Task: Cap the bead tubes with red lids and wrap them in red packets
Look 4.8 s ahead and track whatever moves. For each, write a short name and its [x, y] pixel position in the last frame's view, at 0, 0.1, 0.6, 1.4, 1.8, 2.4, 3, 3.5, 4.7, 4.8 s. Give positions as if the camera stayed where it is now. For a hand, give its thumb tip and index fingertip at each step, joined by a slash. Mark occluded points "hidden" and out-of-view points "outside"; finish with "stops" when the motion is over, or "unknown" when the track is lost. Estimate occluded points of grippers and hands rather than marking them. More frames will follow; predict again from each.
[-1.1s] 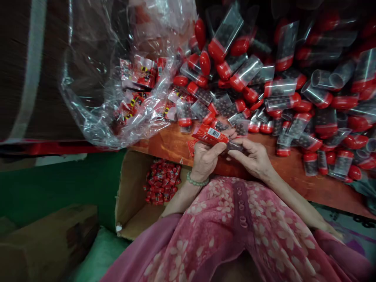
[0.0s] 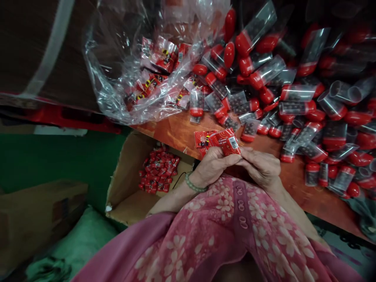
red-capped bead tube: [230, 146] [228, 145] [150, 166] hidden hidden hidden hidden hidden hidden hidden
red printed packet sleeve: [227, 143] [226, 144] [150, 166] hidden hidden hidden hidden hidden hidden hidden
red-capped bead tube: [250, 129] [250, 129] [250, 129] [250, 129] [248, 122] [273, 133] [261, 153] [252, 154] [254, 154] [257, 155]
red printed packet sleeve: hidden hidden hidden [222, 135] [223, 138] [223, 142] [226, 151] [227, 155] [236, 161] [238, 165]
small stack of flat red packets: [205, 139] [205, 139] [213, 142] [209, 137] [214, 140] stops
left hand: [242, 157]/[247, 158] [242, 158]/[247, 158] [161, 169]/[155, 172] [226, 149]/[232, 142] [229, 146]/[227, 147] [227, 145]/[226, 147] [234, 155]/[229, 153] [236, 158]/[232, 156] [253, 163]/[238, 167] [257, 164]/[239, 169]
right hand: [237, 162]/[234, 152] [237, 162]/[233, 152] [229, 151]/[226, 142] [234, 148]/[228, 145] [245, 128]/[253, 120] [269, 137]/[276, 126] [259, 158]/[266, 150] [253, 158]/[254, 152] [250, 159]/[253, 155] [252, 161]/[255, 155]

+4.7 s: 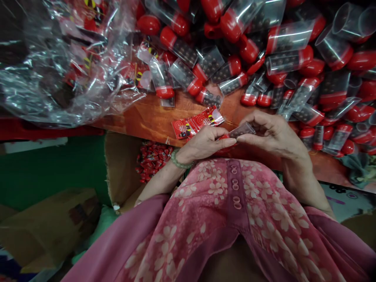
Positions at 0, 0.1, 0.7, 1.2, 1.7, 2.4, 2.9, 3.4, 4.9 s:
red-capped bead tube: [238, 133] [241, 134] [239, 140] [244, 149] [242, 160] [231, 166] [206, 161] [204, 161] hidden
red printed packet sleeve: [222, 143] [225, 147] [227, 156] [232, 165] [235, 169] [229, 166] [207, 160] [206, 159] hidden
left hand: [240, 142]/[226, 149] [245, 143]/[227, 151] [243, 151]/[237, 154] [250, 157]/[243, 156] [249, 164]/[243, 164] [239, 157]/[238, 157] [206, 148]/[212, 149] [214, 155]/[215, 145] [355, 170]/[356, 166]
right hand: [236, 140]/[240, 133] [239, 140]/[243, 133] [238, 143]/[241, 126] [235, 160]/[244, 131] [241, 162]/[242, 143] [234, 159]/[227, 151] [209, 186]/[202, 141] [207, 175]/[202, 139] [352, 169]/[349, 167]

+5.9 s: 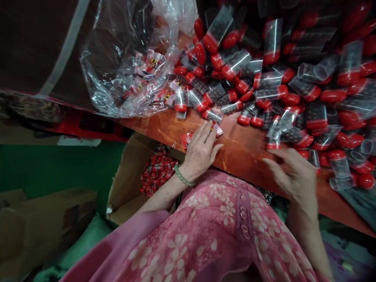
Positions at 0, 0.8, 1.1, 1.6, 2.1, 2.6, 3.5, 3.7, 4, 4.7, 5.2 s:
red-capped bead tube: [213, 114] [213, 114] [213, 114] [216, 111] [230, 133] [225, 143] [223, 143] [224, 143] [224, 142] [223, 147] [221, 134]
red printed packet sleeve: hidden [205, 130] [205, 132] [206, 135] [204, 135] [204, 145] [209, 146] [213, 146] [209, 145] [212, 148] [203, 127]
left hand: [223, 144]/[221, 129] [210, 141]/[214, 138] [213, 141]/[212, 141] [209, 135]/[211, 138] [212, 141]/[208, 137] [216, 147]/[214, 145] [220, 147]/[222, 144] [222, 146]/[222, 146] [221, 148]/[220, 142] [222, 153]/[217, 156] [210, 134]/[217, 124]
right hand: [265, 162]/[266, 155] [219, 141]/[214, 141] [220, 125]/[211, 121] [219, 117]/[215, 110] [233, 138]/[228, 131] [230, 148]/[223, 141] [224, 145]/[220, 142] [224, 146]/[219, 144] [225, 146]/[223, 141] [224, 152]/[221, 148] [224, 136]/[223, 132]

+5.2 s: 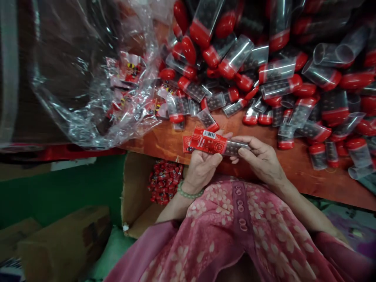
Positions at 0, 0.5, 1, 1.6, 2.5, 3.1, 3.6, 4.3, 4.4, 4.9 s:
red printed packet sleeve: [209, 142] [213, 138] [219, 141] [228, 148] hidden hidden hidden hidden hidden hidden
red-capped bead tube: [207, 120] [207, 120] [207, 120] [207, 120] [207, 120] [207, 120] [203, 113] [252, 138] [246, 146] [238, 153]
red printed packet sleeve: hidden hidden hidden hidden hidden [208, 140] [202, 140] [207, 147] [209, 150] [211, 155]
small stack of flat red packets: [190, 143] [190, 143] [190, 143] [190, 143] [202, 147] [194, 141] [203, 139] stops
left hand: [222, 153]/[223, 133] [228, 148]/[233, 148] [229, 149]/[239, 147] [236, 157]/[247, 151] [151, 187]/[137, 180] [211, 151]/[215, 150] [214, 148]/[216, 147] [216, 153]/[213, 151] [218, 156]/[215, 153] [219, 157]/[217, 156]
right hand: [237, 150]/[231, 141] [230, 155]/[228, 153] [228, 157]/[229, 156] [234, 167]/[242, 160] [226, 149]/[217, 143] [224, 152]/[221, 149] [200, 123]/[200, 107] [251, 145]/[259, 130] [245, 152]/[252, 139] [239, 159]/[238, 152]

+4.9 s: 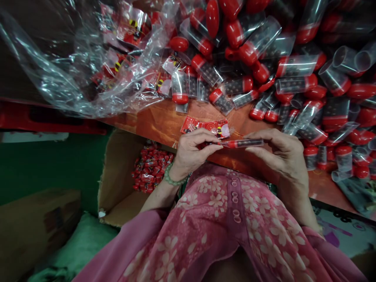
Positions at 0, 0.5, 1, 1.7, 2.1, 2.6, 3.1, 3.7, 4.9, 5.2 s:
red-capped bead tube: [245, 143] [238, 142] [239, 143] [238, 145] [236, 145] [244, 129] [236, 129] [232, 126] [235, 123] [237, 124]
red printed packet sleeve: [215, 143] [214, 145] [216, 147] [220, 148] [221, 146] [229, 118] [224, 110] [218, 109] [228, 110] [230, 112]
left hand: [224, 146]/[221, 145] [228, 150]/[225, 145] [231, 153]/[230, 150] [235, 154]/[233, 152] [237, 151]/[234, 150] [224, 151]/[224, 122] [234, 124]/[232, 133] [237, 118]/[235, 121] [243, 116]/[247, 122] [242, 118]/[249, 124]
right hand: [245, 149]/[245, 142] [240, 148]/[239, 142] [238, 146]/[240, 143] [237, 150]/[237, 146] [239, 150]/[240, 145] [257, 128]/[251, 127] [238, 138]/[234, 145] [230, 137]/[227, 139] [234, 138]/[231, 144] [238, 136]/[233, 146]

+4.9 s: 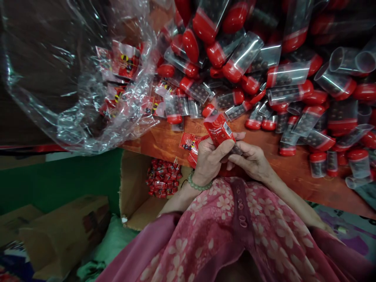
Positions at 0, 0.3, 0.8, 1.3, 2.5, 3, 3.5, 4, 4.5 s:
red-capped bead tube: [228, 141] [230, 142] [235, 141] [245, 149] hidden hidden hidden hidden hidden
red printed packet sleeve: [219, 129] [221, 130] [229, 136] [245, 150] hidden hidden hidden hidden hidden
red-capped bead tube: [214, 115] [214, 115] [214, 115] [214, 115] [214, 115] [212, 109] [228, 110] [242, 151] [238, 156]
red printed packet sleeve: hidden hidden hidden hidden [211, 137] [207, 137] [208, 138] [213, 150] [211, 155]
small stack of flat red packets: [193, 146] [193, 146] [193, 146] [193, 146] [192, 143] [199, 137] stops
left hand: [232, 138]/[240, 138] [232, 139]/[244, 138] [237, 144]/[249, 149] [256, 163]/[246, 176] [221, 151]/[223, 141] [216, 146]/[217, 145] [212, 141]/[212, 143] [220, 155]/[216, 153] [225, 159]/[221, 158]
right hand: [227, 158]/[227, 160] [230, 156]/[229, 162] [231, 158]/[231, 151] [239, 175]/[246, 156] [226, 147]/[221, 146] [209, 124]/[214, 112] [226, 121]/[220, 111] [248, 160]/[236, 148] [239, 163]/[228, 154]

